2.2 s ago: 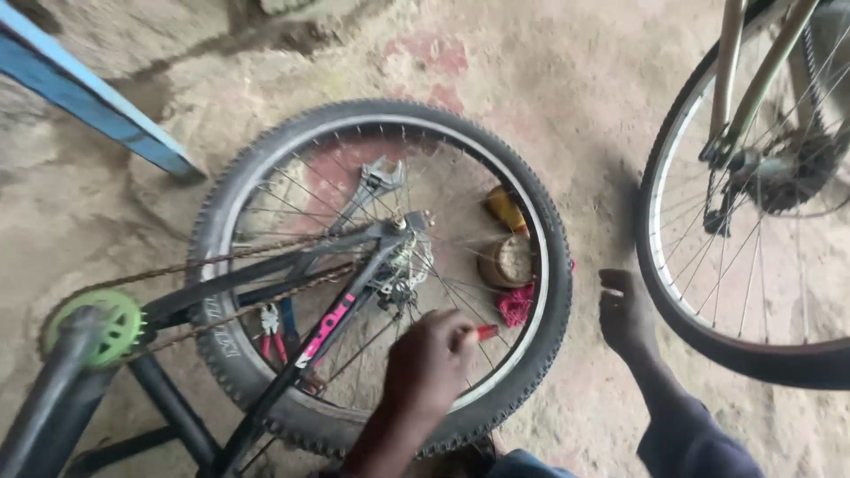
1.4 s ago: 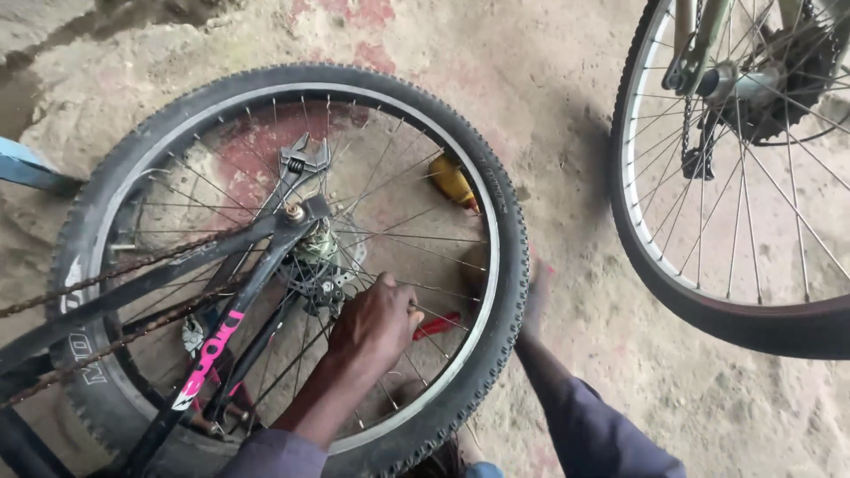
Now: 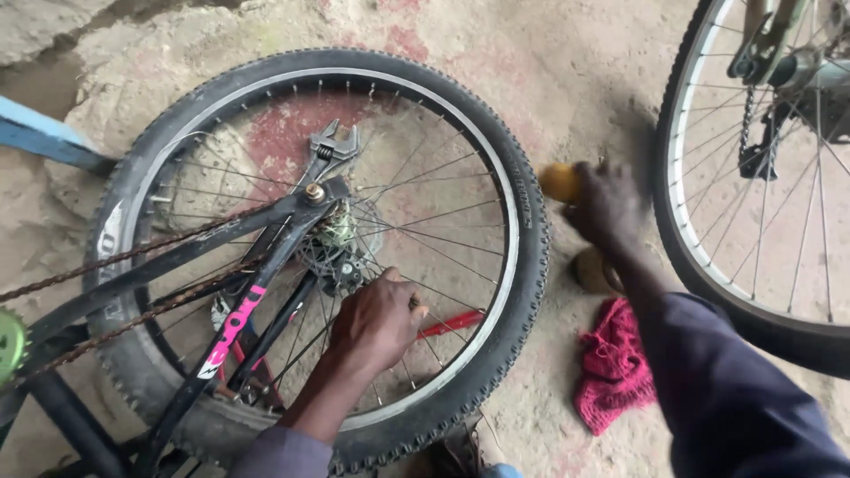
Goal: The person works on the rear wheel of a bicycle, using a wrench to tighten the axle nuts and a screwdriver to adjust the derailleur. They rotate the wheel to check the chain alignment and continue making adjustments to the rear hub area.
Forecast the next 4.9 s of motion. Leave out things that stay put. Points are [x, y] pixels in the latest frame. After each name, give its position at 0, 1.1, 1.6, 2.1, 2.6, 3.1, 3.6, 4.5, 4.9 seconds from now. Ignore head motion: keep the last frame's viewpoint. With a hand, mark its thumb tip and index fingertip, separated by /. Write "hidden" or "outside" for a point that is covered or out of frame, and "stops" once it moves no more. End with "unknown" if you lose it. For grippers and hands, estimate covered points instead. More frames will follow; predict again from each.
black folding hex key multi-tool: hidden [362, 361] [350, 352] [390, 267] [402, 223] [427, 185] [429, 183] [424, 222] [415, 237]
yellow oil squeeze bottle: [563, 183] [612, 215] stops
left hand: [422, 315]/[414, 313] [296, 319]/[341, 296] [336, 312]/[338, 305] [338, 223]/[329, 184] [352, 211]/[356, 197] [348, 217]/[354, 195] [358, 215]/[364, 198] [410, 244]/[393, 218] [419, 250]/[390, 213]
right hand: [570, 214]/[579, 178] [506, 297]/[492, 267] [338, 377]/[346, 350] [381, 256]/[374, 238] [384, 203]/[375, 191] [436, 178]/[439, 171] [437, 177]/[441, 174] [448, 204]/[423, 205] [438, 229]/[426, 218]

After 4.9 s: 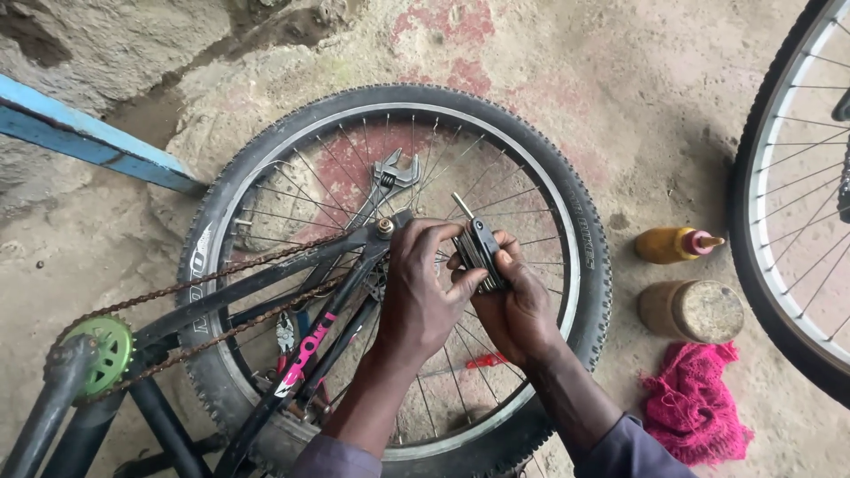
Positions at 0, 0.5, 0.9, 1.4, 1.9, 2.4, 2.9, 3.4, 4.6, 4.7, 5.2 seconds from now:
black folding hex key multi-tool: [479, 256] [487, 275] [485, 282] [493, 292] [493, 304] [483, 309] [474, 344] [466, 361] [466, 224] [464, 227] [470, 220]
left hand: [482, 270]/[457, 231] [451, 267]/[450, 265] [440, 270]/[445, 269] [442, 281]/[447, 275] [462, 295]/[448, 285] [461, 305]/[452, 301] [442, 298]/[418, 299] [428, 295]/[413, 307] [384, 255]/[366, 220] stops
right hand: [503, 252]/[491, 239] [493, 258]/[483, 223] [484, 275]/[462, 260] [493, 279]/[479, 274] [458, 302]/[477, 295] [457, 309]/[473, 313] [445, 324]/[443, 292] [430, 338]/[421, 321] [448, 226]/[440, 215] [448, 229]/[438, 221] [456, 223]/[445, 218]

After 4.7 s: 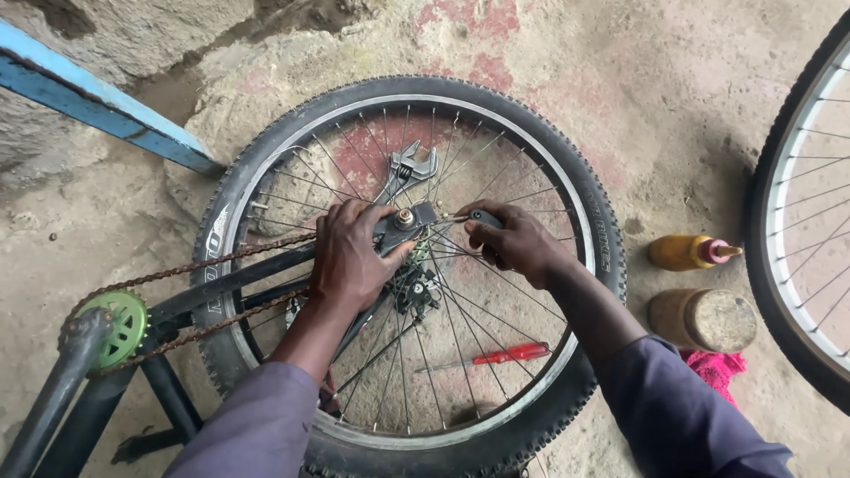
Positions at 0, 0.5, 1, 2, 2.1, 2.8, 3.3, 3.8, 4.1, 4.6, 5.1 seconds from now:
black folding hex key multi-tool: [485, 222] [491, 215] [492, 215] [486, 209] [484, 208] [485, 208] [491, 206] [570, 211] [512, 240] [495, 244] [401, 320]
left hand: [405, 247]/[389, 215] [406, 246]/[389, 214] [407, 246]/[390, 214] [407, 244]/[391, 214] [407, 244]/[391, 213] [400, 224]/[406, 203] [399, 196]/[395, 204] [402, 213]/[395, 206] [416, 204]/[388, 211] [414, 202]/[391, 208] [397, 228]/[383, 218]
right hand: [470, 223]/[460, 215] [478, 218]/[466, 212] [475, 206]/[470, 214] [474, 220]/[467, 219] [473, 219]/[466, 217] [469, 207]/[475, 221] [479, 200]/[477, 215] [547, 205]/[549, 190] [492, 250]/[494, 225] [477, 262]/[477, 241] [399, 336]/[394, 309]

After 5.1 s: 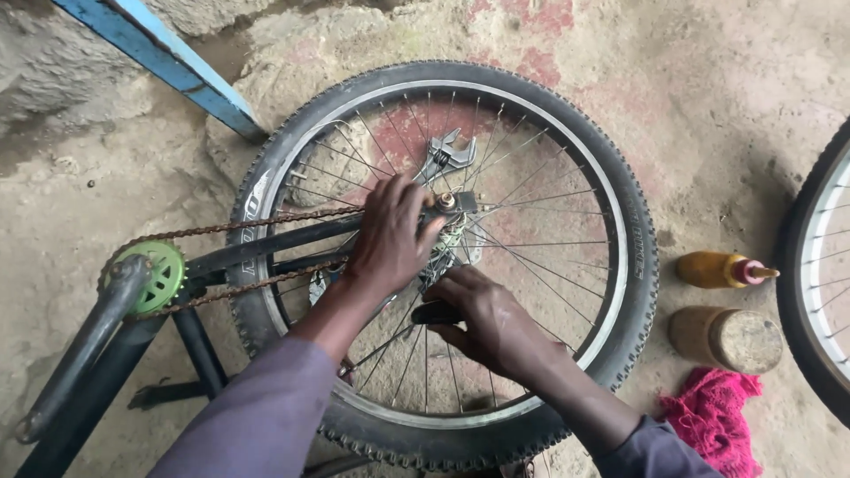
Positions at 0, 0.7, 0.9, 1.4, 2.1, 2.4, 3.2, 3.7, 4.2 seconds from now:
black folding hex key multi-tool: [437, 313] [434, 300] [437, 294] [474, 265] [340, 245] [348, 246] stops
left hand: [439, 219]/[426, 206] [407, 246]/[369, 222] [412, 239]/[370, 220] [435, 295]/[413, 224] [355, 250]/[326, 235] [369, 249]/[326, 230] [368, 254]/[336, 231] stops
right hand: [433, 329]/[431, 301] [441, 320]/[434, 294] [438, 311]/[433, 286] [445, 270]/[458, 242] [424, 195]/[452, 202] [429, 187]/[434, 192] [422, 199]/[453, 195] [428, 199]/[454, 195] [423, 203]/[444, 200]

